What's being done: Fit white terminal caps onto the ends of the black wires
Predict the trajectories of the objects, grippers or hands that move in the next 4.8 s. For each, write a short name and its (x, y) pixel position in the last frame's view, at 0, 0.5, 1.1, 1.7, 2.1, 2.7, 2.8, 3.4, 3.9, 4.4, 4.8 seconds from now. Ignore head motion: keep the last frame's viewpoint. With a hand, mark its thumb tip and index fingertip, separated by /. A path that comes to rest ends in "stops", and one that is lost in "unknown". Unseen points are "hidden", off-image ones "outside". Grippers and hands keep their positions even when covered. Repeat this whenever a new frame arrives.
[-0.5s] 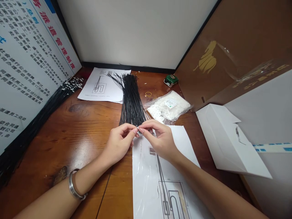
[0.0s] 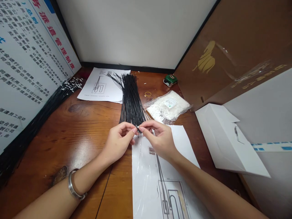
thin black wire: (110, 174) (110, 174) (110, 174) (109, 174) (109, 174) (110, 174) (110, 174) (117, 174) (117, 175) (117, 175) (87, 144)
small white terminal cap: (138, 127) (137, 128) (137, 128) (137, 127) (137, 127) (137, 128) (137, 128) (139, 125) (137, 127) (153, 110) (124, 110)
left hand: (138, 129)/(137, 132) (138, 129)/(136, 131) (138, 129)/(137, 132) (137, 128)/(137, 131) (137, 128)/(138, 132) (139, 128)/(137, 130) (139, 128)/(137, 130) (138, 129)/(138, 131) (139, 130)/(138, 133) (140, 134)/(141, 132) (69, 95)/(68, 84)
right hand: (141, 128)/(139, 129) (139, 129)/(139, 130) (140, 129)/(139, 130) (140, 129)/(137, 129) (140, 129)/(137, 130) (140, 129)/(137, 130) (140, 129)/(137, 130) (143, 127)/(139, 128) (141, 130)/(138, 131) (157, 112)/(154, 110) (154, 120)/(152, 122)

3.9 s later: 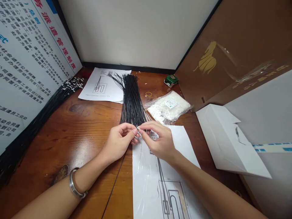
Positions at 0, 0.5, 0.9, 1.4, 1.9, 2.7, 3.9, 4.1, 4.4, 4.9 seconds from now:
thin black wire: (118, 174) (118, 175) (88, 143) (61, 114) (40, 156) hidden hidden hidden hidden hidden
small white terminal cap: (138, 127) (154, 110) (125, 110) (93, 109) (66, 109) hidden hidden hidden hidden hidden
thin black wire: hidden hidden hidden hidden hidden (136, 124) (153, 158) (130, 175) (126, 172) (125, 175)
left hand: (140, 130)/(138, 133) (140, 134)/(142, 132) (70, 94)/(69, 84) (90, 114)/(87, 107) (69, 111)/(68, 108) (140, 125)/(136, 134) (140, 126)/(139, 142) (140, 124)/(142, 133) (140, 124)/(138, 130) (141, 127)/(136, 132)
right hand: (141, 130)/(139, 131) (158, 112)/(155, 110) (155, 120)/(153, 122) (160, 125)/(158, 127) (157, 129)/(156, 130) (147, 131)/(147, 129) (146, 133)/(141, 136) (138, 157)/(131, 159) (134, 196)/(121, 194) (173, 117)/(168, 116)

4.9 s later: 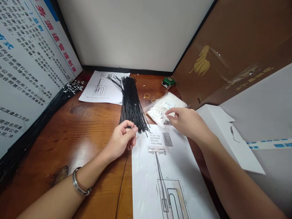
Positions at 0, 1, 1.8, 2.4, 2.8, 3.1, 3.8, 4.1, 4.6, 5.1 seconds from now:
thin black wire: (124, 173) (119, 173) (112, 173) (112, 173) (111, 173) (112, 173) (113, 173) (113, 173) (117, 175) (125, 175)
small white terminal cap: hidden (164, 111) (140, 128) (141, 127) (141, 124) (141, 124) (142, 128) stops
left hand: (139, 126)/(135, 131) (138, 127)/(138, 129) (139, 129)/(138, 133) (141, 130)/(138, 135) (141, 129)/(137, 134) (141, 128)/(139, 133) (141, 130)/(140, 134) (142, 132)/(140, 136) stops
right hand: (170, 117)/(166, 116) (167, 114)/(164, 115) (141, 128)/(141, 131) (140, 129)/(141, 131) (140, 127)/(141, 128) (141, 126)/(142, 127) (144, 128)/(141, 130) (142, 130)/(141, 133) (144, 126)/(143, 129) (142, 128)/(142, 130)

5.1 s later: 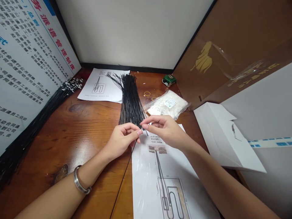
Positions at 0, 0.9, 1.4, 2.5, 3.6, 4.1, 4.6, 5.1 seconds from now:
thin black wire: (125, 174) (116, 173) stops
left hand: (144, 132)/(141, 136) (142, 128)/(141, 130) (139, 126)/(138, 128) (139, 126)/(138, 129) (139, 126)/(138, 129) (140, 127)/(140, 129) (140, 128)/(139, 133) (140, 128)/(140, 133)
right hand: (142, 126)/(142, 129) (143, 125)/(140, 125) (141, 126)/(140, 121) (142, 122)/(142, 124) (142, 125)/(138, 121) (141, 125)/(138, 123) (141, 125)/(141, 126) (142, 125)/(142, 127)

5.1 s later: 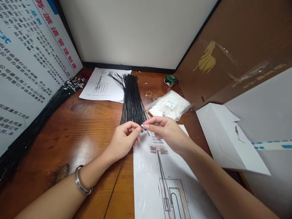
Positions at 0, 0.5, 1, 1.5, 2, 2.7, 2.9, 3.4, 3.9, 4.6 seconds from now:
thin black wire: (119, 173) (118, 173) (117, 173) (115, 173) (115, 173) (113, 173) stops

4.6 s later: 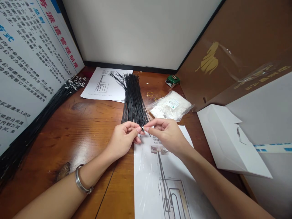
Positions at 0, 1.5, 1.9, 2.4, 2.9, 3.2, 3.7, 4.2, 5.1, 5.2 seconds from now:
thin black wire: (113, 173) (115, 173) (134, 156) (75, 101) hidden hidden hidden hidden hidden hidden
small white terminal cap: (143, 128) (143, 128) (175, 102) (105, 73) hidden hidden hidden hidden hidden hidden
thin black wire: hidden hidden hidden hidden hidden hidden (147, 114) (150, 118) (127, 159) (126, 167)
small white terminal cap: hidden hidden hidden hidden hidden hidden (167, 111) (156, 116) (123, 178) (127, 166)
left hand: (143, 128)/(141, 131) (144, 129)/(143, 133) (146, 138)/(148, 133) (82, 99)/(82, 95) (120, 114)/(123, 112) (148, 134)/(151, 133) (150, 129)/(151, 131) (154, 133)/(158, 133) (135, 119)/(132, 122) (135, 119)/(134, 126)
right hand: (145, 129)/(145, 131) (146, 130)/(145, 132) (176, 104)/(176, 104) (174, 117)/(168, 113) (170, 116)/(166, 117) (169, 116)/(165, 114) (170, 113)/(167, 114) (157, 116)/(156, 118) (128, 178)/(123, 181) (132, 166)/(128, 168)

